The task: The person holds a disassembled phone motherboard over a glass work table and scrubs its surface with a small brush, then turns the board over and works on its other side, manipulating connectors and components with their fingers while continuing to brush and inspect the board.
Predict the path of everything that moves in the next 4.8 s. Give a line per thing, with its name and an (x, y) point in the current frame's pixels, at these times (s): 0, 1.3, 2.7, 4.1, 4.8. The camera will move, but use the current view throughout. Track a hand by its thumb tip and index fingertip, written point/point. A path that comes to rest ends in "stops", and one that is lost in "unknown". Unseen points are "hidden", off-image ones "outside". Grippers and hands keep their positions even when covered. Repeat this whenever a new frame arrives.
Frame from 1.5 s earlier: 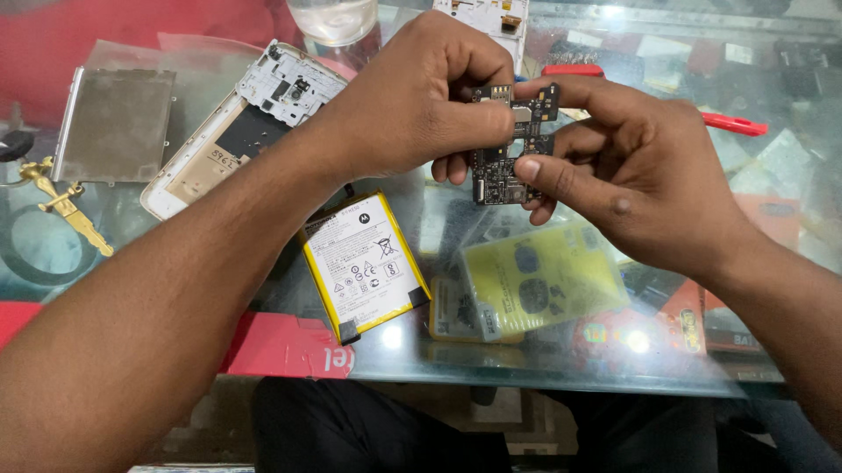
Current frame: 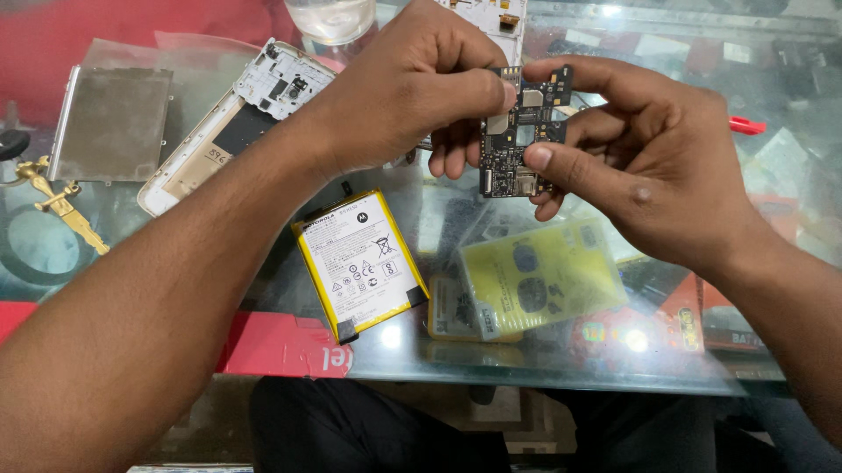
black phone motherboard: (524, 131) (503, 145) (490, 136) (490, 133) (494, 142)
left hand: (504, 91)/(486, 137) (454, 121)/(472, 153) (482, 112)/(472, 137) (452, 83)/(454, 137) (455, 115)/(443, 155)
right hand: (540, 159)/(528, 78) (521, 168)/(509, 84) (511, 160)/(497, 79) (510, 160)/(497, 76) (523, 108)/(503, 92)

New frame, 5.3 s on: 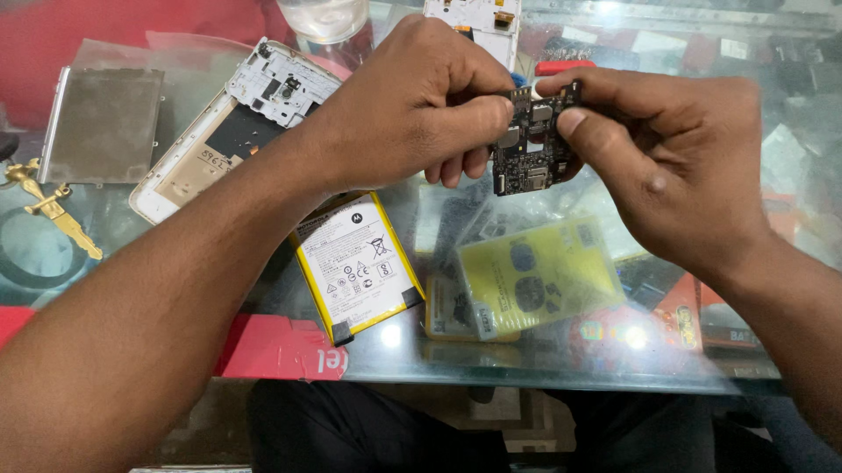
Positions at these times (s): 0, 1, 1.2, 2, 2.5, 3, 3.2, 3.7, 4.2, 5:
black phone motherboard: (534, 139) (515, 147) (508, 152) (470, 149) (460, 144) (456, 141) (461, 140) (471, 150) (462, 140) (451, 147)
left hand: (501, 110)/(485, 151) (483, 123)/(462, 162) (474, 124)/(453, 165) (439, 122)/(422, 161) (429, 113)/(420, 153) (426, 102)/(422, 147) (431, 104)/(425, 151) (437, 117)/(424, 160) (427, 103)/(427, 146) (415, 113)/(404, 155)
right hand: (578, 109)/(552, 89) (554, 96)/(536, 101) (543, 98)/(524, 104) (505, 101)/(494, 103) (512, 89)/(489, 98) (518, 97)/(483, 98) (512, 100)/(488, 105) (508, 105)/(498, 122) (521, 110)/(496, 116) (500, 111)/(484, 112)

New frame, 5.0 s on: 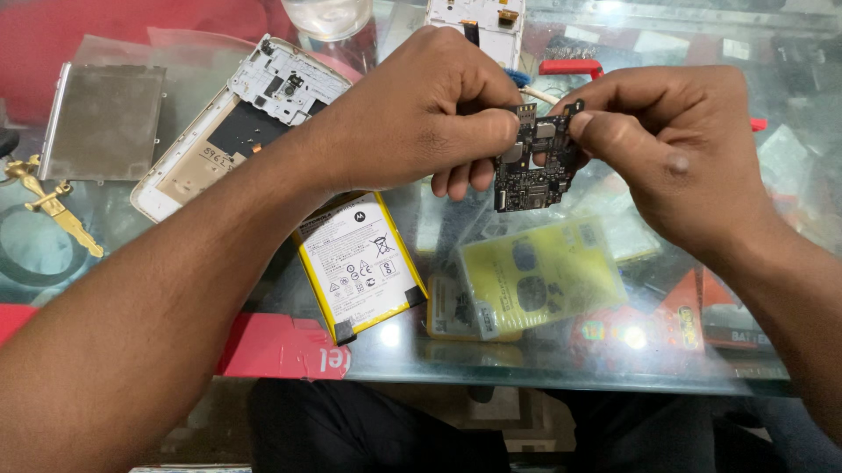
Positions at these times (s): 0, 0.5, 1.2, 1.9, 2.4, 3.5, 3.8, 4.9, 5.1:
black phone motherboard: (535, 156) (533, 141) (531, 120) (529, 110) (544, 93) (575, 87) (576, 83) (567, 68) (566, 61)
left hand: (510, 124)/(493, 165) (508, 103)/(498, 147) (502, 83)/(501, 124) (503, 70)/(496, 114) (519, 51)/(503, 100) (557, 56)/(539, 94) (558, 56)/(545, 90) (548, 30)/(528, 77) (549, 16)/(530, 68)
right hand: (584, 121)/(563, 121) (575, 127)/(558, 118) (589, 56)/(588, 52) (652, 65)/(638, 109) (623, 36)/(612, 36) (611, 85)/(599, 97) (609, 84)/(597, 95) (614, 78)/(590, 77) (613, 74)/(590, 68)

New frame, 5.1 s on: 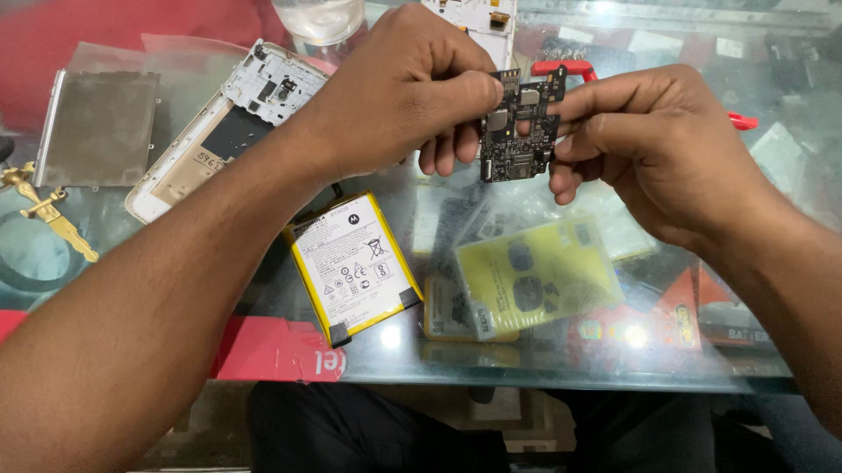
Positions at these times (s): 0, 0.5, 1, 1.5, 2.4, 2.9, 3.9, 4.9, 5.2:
black phone motherboard: (521, 126) (525, 105) (517, 80) (520, 84) (537, 78) (533, 80) (540, 86) (537, 91) (540, 93)
left hand: (497, 90)/(482, 138) (499, 65)/(497, 77) (488, 30)/(481, 34) (492, 32)/(476, 36) (500, 23)/(494, 58) (496, 20)/(486, 47) (519, 36)/(494, 85) (508, 32)/(483, 84) (513, 31)/(483, 86)
right hand: (572, 135)/(549, 129) (567, 128)/(548, 111) (560, 116)/(553, 112) (564, 114)/(557, 105) (552, 132)/(539, 103) (550, 133)/(534, 102) (553, 119)/(532, 121) (552, 123)/(527, 120) (561, 122)/(531, 114)

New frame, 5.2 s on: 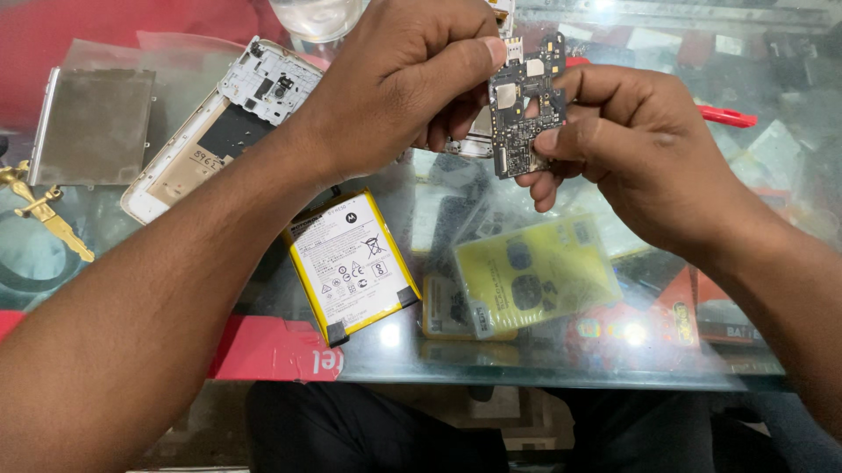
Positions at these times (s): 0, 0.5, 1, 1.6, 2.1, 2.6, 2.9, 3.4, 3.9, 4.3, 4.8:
left hand: (500, 44)/(471, 98) (500, 40)/(464, 95) (496, 39)/(470, 93) (473, 37)/(469, 87) (482, 46)/(478, 94) (507, 61)/(487, 108) (501, 60)/(488, 104) (492, 49)/(477, 97) (492, 53)/(468, 108) (487, 62)/(470, 112) (501, 85)/(477, 102)
right hand: (551, 135)/(521, 126) (561, 127)/(527, 107) (556, 128)/(525, 112) (547, 130)/(524, 110) (544, 133)/(526, 111) (533, 121)/(529, 102) (534, 122)/(528, 101) (572, 110)/(539, 114) (572, 104)/(554, 137) (568, 107)/(550, 138) (555, 105)/(548, 135)

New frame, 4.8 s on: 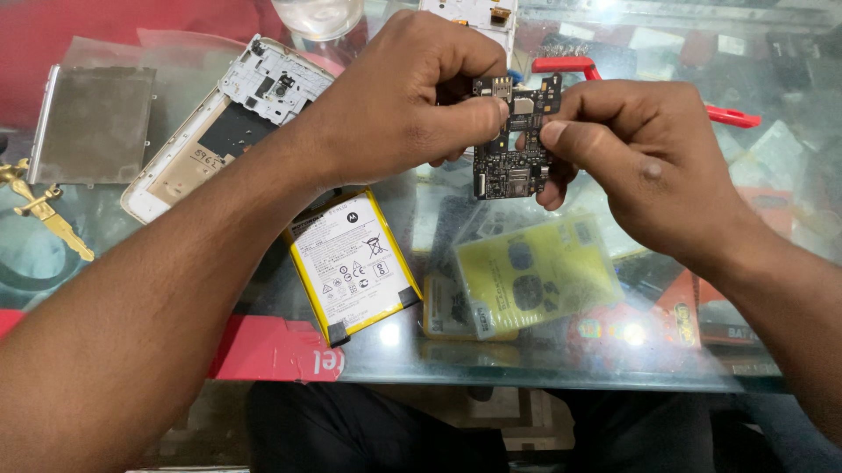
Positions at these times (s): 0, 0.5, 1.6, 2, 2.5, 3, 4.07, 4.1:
black phone motherboard: (514, 138) (509, 138) (530, 93) (544, 70) (564, 42) stops
left hand: (495, 110)/(470, 126) (493, 121)/(471, 123) (507, 73)/(494, 113) (515, 62)/(512, 82) (533, 64)/(536, 56) (541, 63)/(540, 60) (560, 24)/outside (559, 22)/outside
right hand: (551, 130)/(544, 159) (545, 136)/(539, 160) (564, 93)/(550, 88) (567, 82)/(557, 75) (585, 56)/(574, 47) (583, 56)/(577, 45) (598, 46)/(579, 50) (599, 47)/(578, 52)

